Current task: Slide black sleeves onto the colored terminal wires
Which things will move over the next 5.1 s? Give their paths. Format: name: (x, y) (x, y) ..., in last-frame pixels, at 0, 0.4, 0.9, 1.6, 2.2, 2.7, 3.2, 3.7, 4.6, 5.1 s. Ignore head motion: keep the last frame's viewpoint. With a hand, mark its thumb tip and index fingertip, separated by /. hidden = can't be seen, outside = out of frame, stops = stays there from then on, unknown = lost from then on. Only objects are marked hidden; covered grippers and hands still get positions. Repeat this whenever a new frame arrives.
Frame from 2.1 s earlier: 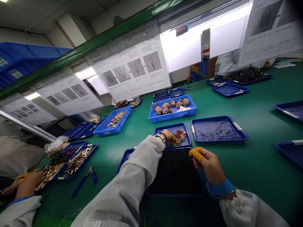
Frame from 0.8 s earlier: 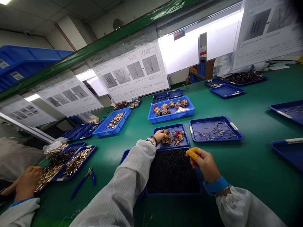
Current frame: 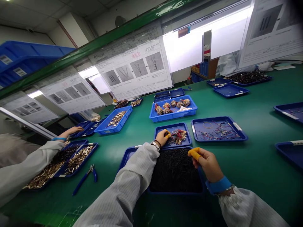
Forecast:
small bunch of colored terminal wires: (170, 137) (166, 134) (169, 137) (161, 134) (164, 147) (171, 154) (175, 159) (173, 159) (172, 154) (174, 156)
left hand: (171, 134)/(170, 132) (167, 130)/(166, 128) (168, 134)/(168, 132) (165, 130)/(165, 129) (169, 135)/(171, 137) (177, 161)/(173, 146) (171, 173)/(173, 158) (160, 173)/(162, 157) (167, 167)/(160, 158) (161, 171)/(154, 160)
right hand: (192, 155)/(189, 155) (191, 154)/(189, 156) (191, 155)/(188, 156) (191, 155)/(188, 156) (189, 158)/(187, 158) (186, 160)/(185, 161) (186, 158)/(185, 159) (178, 172)/(171, 166) (170, 167)/(169, 166) (178, 165)/(178, 164)

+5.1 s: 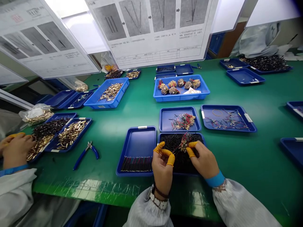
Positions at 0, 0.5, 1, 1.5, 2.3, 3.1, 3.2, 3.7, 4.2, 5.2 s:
terminal with colored wire leads: (174, 151) (184, 165) (188, 162) (191, 170) (195, 180) (189, 178) (189, 178) (188, 176) (189, 165) (189, 166)
left hand: (173, 156)/(164, 145) (183, 170)/(186, 167) (184, 172)/(183, 186) (190, 177)/(188, 193) (192, 186)/(191, 203) (183, 189)/(186, 202) (184, 188)/(188, 201) (187, 184)/(190, 196) (188, 174)/(193, 178) (188, 174)/(193, 178)
right hand: (190, 151)/(189, 149) (185, 159)/(185, 160) (196, 146)/(196, 147) (192, 163)/(193, 165) (217, 159)/(216, 158) (203, 162)/(200, 163) (202, 163)/(200, 165) (201, 162)/(199, 165) (198, 155)/(195, 152) unknown

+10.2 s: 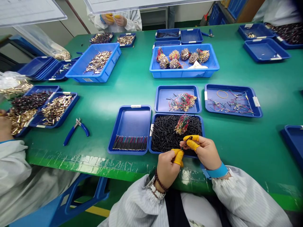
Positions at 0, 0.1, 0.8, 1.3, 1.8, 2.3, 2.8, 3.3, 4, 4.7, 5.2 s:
terminal with colored wire leads: (182, 148) (182, 146) (188, 149) (187, 149) (187, 149) (187, 150) (186, 148) (188, 150) (188, 154) (190, 156) (187, 156)
thin black sleeves: (188, 140) (187, 140) (192, 140) (190, 141) (189, 141) (189, 142) (190, 141) (191, 145) (190, 150) (192, 152) hidden
left hand: (180, 154)/(182, 163) (180, 153)/(184, 158) (185, 154)/(189, 159) (185, 154)/(188, 162) (185, 155)/(187, 165) (186, 155)/(187, 166) (186, 154)/(190, 159) (185, 154)/(188, 158) (190, 158)/(186, 167) (193, 161)/(189, 169) (190, 158)/(185, 170)
right hand: (187, 142)/(184, 139) (189, 141)/(184, 137) (195, 135)/(186, 134) (193, 136)/(183, 135) (190, 138)/(182, 136) (192, 138)/(183, 136) (188, 142)/(183, 134) (190, 145)/(189, 144) (190, 152)/(187, 149) (192, 153)/(188, 150) (188, 155)/(186, 154)

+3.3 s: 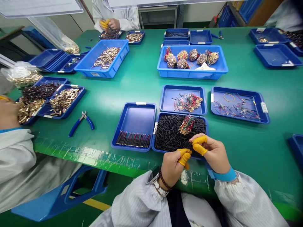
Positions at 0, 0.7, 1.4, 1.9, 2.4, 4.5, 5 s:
terminal with colored wire leads: (192, 150) (192, 154) (194, 156) (190, 156) (186, 158) (142, 143) (145, 142)
thin black sleeves: (195, 146) (194, 151) (196, 153) hidden hidden (141, 147) (144, 145)
left hand: (188, 154)/(191, 159) (194, 158)/(189, 167) (197, 161)/(191, 170) (193, 158)/(187, 170) (189, 164)/(186, 176) (139, 146)/(138, 147) (143, 146)/(143, 144)
right hand: (194, 145)/(194, 144) (194, 152)/(191, 149) (196, 154)/(192, 150) (192, 154)/(190, 153) (194, 157)/(188, 157) unknown

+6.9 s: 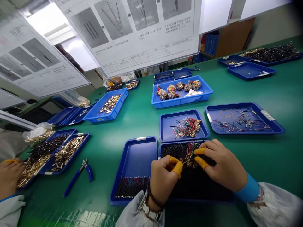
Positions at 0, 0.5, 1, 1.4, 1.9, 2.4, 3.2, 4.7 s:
terminal with colored wire leads: hidden hidden hidden (192, 167) (194, 171) (198, 173) (200, 173) (198, 167)
left hand: (182, 163)/(182, 167) (190, 172)/(192, 175) (189, 169)/(191, 169) (192, 171)/(194, 177) (192, 172)/(196, 177) (198, 174)/(204, 183) (202, 181)/(204, 204) (194, 175)/(198, 199)
right hand: (200, 157)/(197, 157) (196, 168)/(198, 176) (196, 169)/(196, 171) (199, 173)/(198, 179) (197, 168)/(196, 162) (200, 166)/(200, 171) (199, 164)/(205, 169) (218, 152)/(220, 152)

